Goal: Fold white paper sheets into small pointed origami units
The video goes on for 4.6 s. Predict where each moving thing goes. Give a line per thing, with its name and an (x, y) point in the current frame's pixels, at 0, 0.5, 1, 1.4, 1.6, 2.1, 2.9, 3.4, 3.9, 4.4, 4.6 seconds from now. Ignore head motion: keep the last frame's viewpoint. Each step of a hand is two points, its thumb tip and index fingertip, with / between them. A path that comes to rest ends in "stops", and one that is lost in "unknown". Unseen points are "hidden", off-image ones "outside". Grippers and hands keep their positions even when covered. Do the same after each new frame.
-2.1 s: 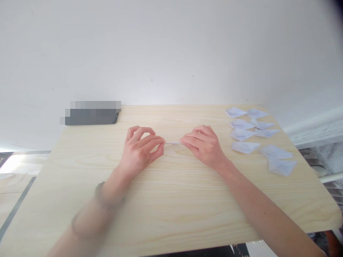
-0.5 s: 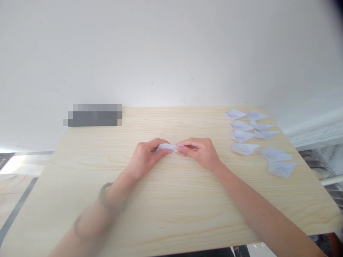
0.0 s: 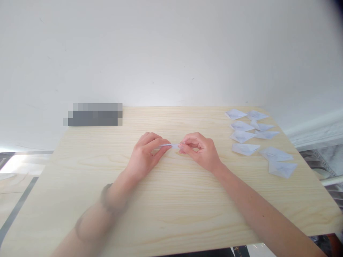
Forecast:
folded white paper: (173, 146) (168, 142) (170, 145) (172, 142) (173, 141) (170, 138) (171, 144) (172, 143) (172, 147) (171, 143) (171, 143)
right hand: (181, 149)/(184, 143) (186, 144)/(182, 138) (181, 147)/(175, 144) (182, 145)/(178, 145) (183, 144)/(183, 144) (186, 141)/(180, 139) (184, 146)/(185, 143) (185, 146)/(182, 139) (182, 148)/(179, 144) (183, 145)/(183, 142) (183, 146)/(182, 141)

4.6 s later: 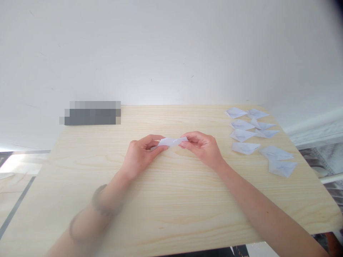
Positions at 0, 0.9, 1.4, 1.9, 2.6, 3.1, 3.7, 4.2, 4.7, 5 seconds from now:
folded white paper: (170, 142) (157, 161) (162, 163) (162, 161) (175, 147) stops
left hand: (168, 148)/(165, 140) (170, 148)/(170, 154) (173, 154)/(172, 157) (173, 154)/(171, 158) (168, 148)/(165, 145) (165, 145)/(165, 142) (168, 151)/(172, 149) (168, 148)/(165, 142) (166, 147)/(166, 149) (168, 151)/(169, 149)
right hand: (183, 145)/(181, 140) (178, 156)/(173, 154) (181, 157)/(181, 164) (181, 157)/(179, 165) (183, 146)/(182, 142) (181, 150)/(178, 148) (181, 151)/(178, 150) (181, 147)/(180, 147) (181, 146)/(180, 146) (181, 148)/(179, 149)

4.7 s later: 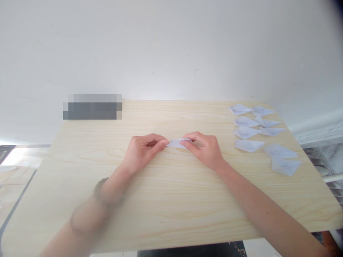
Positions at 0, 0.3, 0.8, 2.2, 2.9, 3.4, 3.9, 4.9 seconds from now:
folded white paper: (174, 143) (175, 145) (174, 145) (173, 133) (171, 137) (169, 139) (169, 140) (169, 148)
left hand: (168, 143)/(167, 145) (169, 147)/(170, 145) (169, 145)/(169, 147) (166, 140)/(167, 141) (167, 143)/(165, 129) (168, 143)/(170, 132) (169, 144)/(170, 132) (169, 135)/(173, 141)
right hand: (183, 142)/(182, 142) (183, 144)/(180, 145) (181, 146)/(179, 145) (187, 137)/(182, 135) (181, 147)/(176, 136) (180, 151)/(179, 141) (180, 149)/(181, 149) (175, 150)/(179, 155)

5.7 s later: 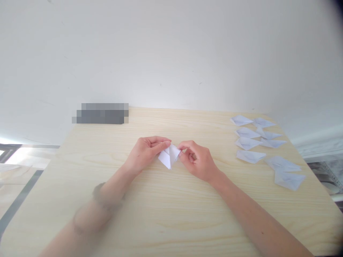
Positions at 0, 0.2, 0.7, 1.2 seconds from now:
folded white paper: (169, 156) (173, 159) (176, 161) (173, 159)
left hand: (170, 143)/(172, 144) (172, 144)/(174, 144) (175, 149)/(177, 153) (173, 146)/(173, 155)
right hand: (181, 156)/(178, 151) (179, 157)/(176, 152) (182, 153)/(182, 158) (184, 156)/(183, 158)

